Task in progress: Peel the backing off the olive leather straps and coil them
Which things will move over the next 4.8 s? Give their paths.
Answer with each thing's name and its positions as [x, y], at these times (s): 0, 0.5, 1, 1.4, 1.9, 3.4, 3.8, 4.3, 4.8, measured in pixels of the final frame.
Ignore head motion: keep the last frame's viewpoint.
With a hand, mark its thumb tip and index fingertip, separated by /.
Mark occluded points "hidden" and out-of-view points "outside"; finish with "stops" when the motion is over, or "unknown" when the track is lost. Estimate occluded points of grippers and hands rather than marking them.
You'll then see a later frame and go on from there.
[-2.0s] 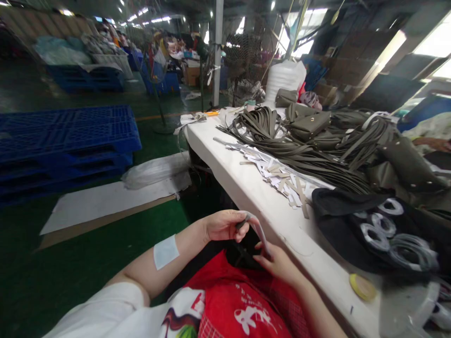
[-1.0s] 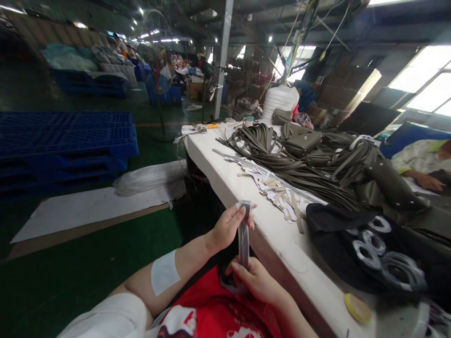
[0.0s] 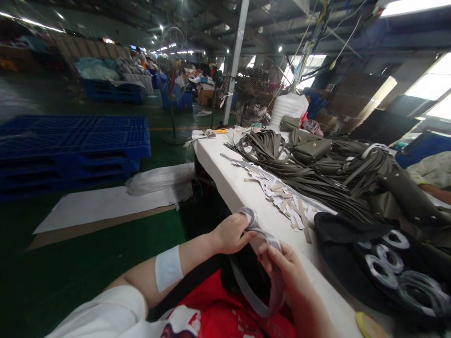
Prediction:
grey-olive strap: [259, 231] [249, 245] [248, 223] [249, 238] [243, 220] [255, 252] [257, 290] [255, 310] [249, 296]
left hand: [258, 230]/[253, 232] [253, 222]/[249, 249] [256, 226]/[252, 228] [255, 222]/[244, 247] [242, 197]/[251, 209] [260, 235]/[263, 236] [267, 270]/[267, 275] [268, 289]/[262, 298] [255, 277]/[244, 286]
right hand: [262, 247]/[254, 254] [250, 252]/[246, 238] [252, 258]/[245, 259] [265, 241]/[258, 236] [236, 255]/[230, 258] [255, 254]/[252, 251] [258, 289]/[254, 289] [295, 223]/[291, 223] [297, 218]/[296, 218]

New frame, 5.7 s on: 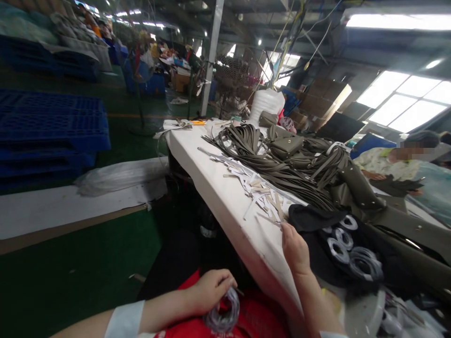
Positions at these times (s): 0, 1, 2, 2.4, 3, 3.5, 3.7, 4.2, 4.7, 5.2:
short beige paper strip: [271, 221] hidden [271, 231] stops
short beige paper strip: hidden [249, 203] [263, 238] stops
short white-backed paper strip: hidden hidden hidden hidden hidden hidden [273, 227] [262, 238] [234, 296] [236, 294]
right hand: [285, 233]/[279, 225] [251, 211]/[251, 212] [277, 237]/[276, 238] [276, 238]/[275, 239] [277, 238]/[275, 240] [278, 238]/[276, 242] [279, 237]/[278, 238] [273, 254]/[273, 258] [240, 301]/[242, 309] [241, 283]/[240, 290]

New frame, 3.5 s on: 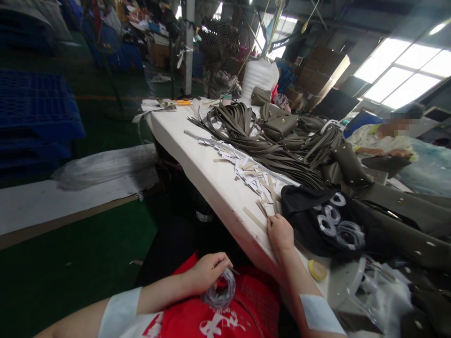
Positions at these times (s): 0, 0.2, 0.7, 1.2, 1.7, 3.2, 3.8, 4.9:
grey-olive strap: [220, 287] [220, 289] [220, 289] [218, 291] [222, 292] [222, 296] [241, 279] [249, 265]
short white-backed paper strip: hidden [265, 209] [253, 222] [227, 277] [229, 275] [224, 276] [243, 270] [248, 267]
left hand: [232, 262]/[230, 270] [231, 262]/[230, 270] [229, 261]/[230, 270] [228, 264]/[230, 272] [231, 270]/[228, 280] [232, 281]/[230, 275] [249, 263]/[244, 258] [254, 258]/[247, 251]
right hand: [270, 220]/[268, 223] [272, 219]/[270, 219] [264, 236]/[265, 240] [232, 282]/[235, 288] [234, 266]/[233, 271] [237, 279]/[233, 283] [290, 286]/[284, 270] [368, 329]/[361, 332]

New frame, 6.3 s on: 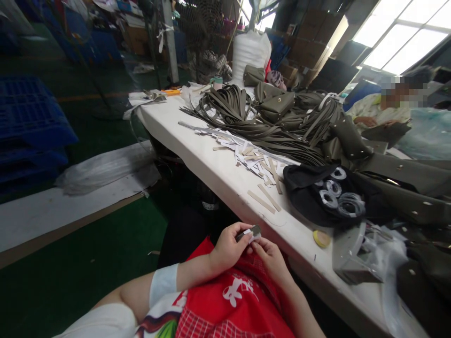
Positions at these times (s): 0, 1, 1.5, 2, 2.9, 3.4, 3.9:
grey-olive strap: [250, 238] [333, 193] [316, 189] hidden hidden [318, 194] [318, 194]
grey-olive strap: [236, 141] [236, 141] [236, 141] [236, 141] [241, 133] [239, 161] [190, 136]
short white-backed paper strip: [249, 236] [342, 182] hidden hidden hidden hidden hidden
left hand: [250, 232]/[252, 228] [251, 227]/[254, 221] [239, 171]/[238, 177] [238, 171]/[236, 178] [238, 171]/[237, 177] [250, 164]/[256, 167] unknown
right hand: [252, 242]/[249, 250] [346, 188]/[350, 190] [312, 174]/[311, 177] [271, 150]/[271, 150] [281, 148]/[280, 150] [270, 181]/[266, 182] [281, 178]/[282, 186]

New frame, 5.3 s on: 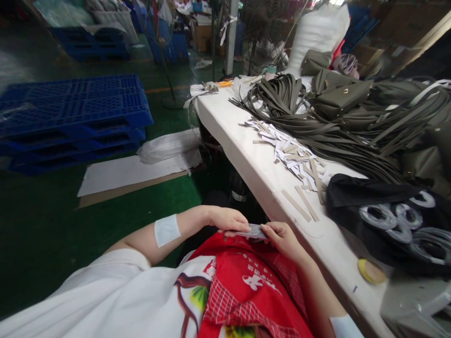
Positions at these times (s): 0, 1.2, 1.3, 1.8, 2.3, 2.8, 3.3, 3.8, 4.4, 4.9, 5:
grey-olive strap: [252, 232] [282, 210] [280, 207] [246, 195] [259, 213] [265, 203] [259, 204] [268, 207] [258, 217] [253, 185] [251, 173]
left hand: [256, 231]/[243, 237] [274, 216]/[275, 222] [274, 215]/[269, 226] [253, 186]/[263, 182] [266, 196]/[259, 224] [265, 207]/[260, 205] [255, 176]/[267, 200] [272, 208]/[267, 216] [264, 193]/[257, 220] [246, 164]/[258, 182] [242, 153]/[255, 165]
right hand: [261, 227]/[266, 243] [295, 208]/[284, 228] [295, 201]/[290, 210] [244, 244]/[234, 254] [267, 222]/[261, 203] [281, 221]/[271, 227] [257, 215]/[248, 217] [271, 223]/[266, 234] [263, 217]/[260, 219] [261, 213]/[258, 203] [251, 218]/[245, 218]

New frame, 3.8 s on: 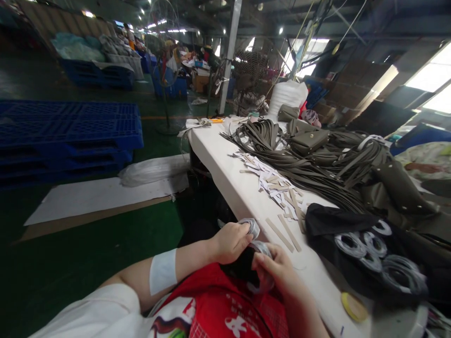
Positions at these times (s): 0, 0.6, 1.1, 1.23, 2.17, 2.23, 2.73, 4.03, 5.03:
grey-olive strap: [253, 236] [244, 247] [240, 214] [238, 201] [248, 234] [249, 230] [250, 230] [255, 226] [243, 297]
left hand: [256, 237]/[252, 246] [249, 221]/[243, 250] [233, 193]/[243, 210] [230, 184]/[241, 195] [246, 207]/[252, 231] [245, 206]/[253, 227] [245, 207]/[252, 226] [257, 240]/[257, 238] [253, 269]/[252, 282]
right hand: [255, 252]/[251, 266] [248, 246]/[246, 249] [246, 243]/[244, 232] [237, 249]/[231, 248] unknown

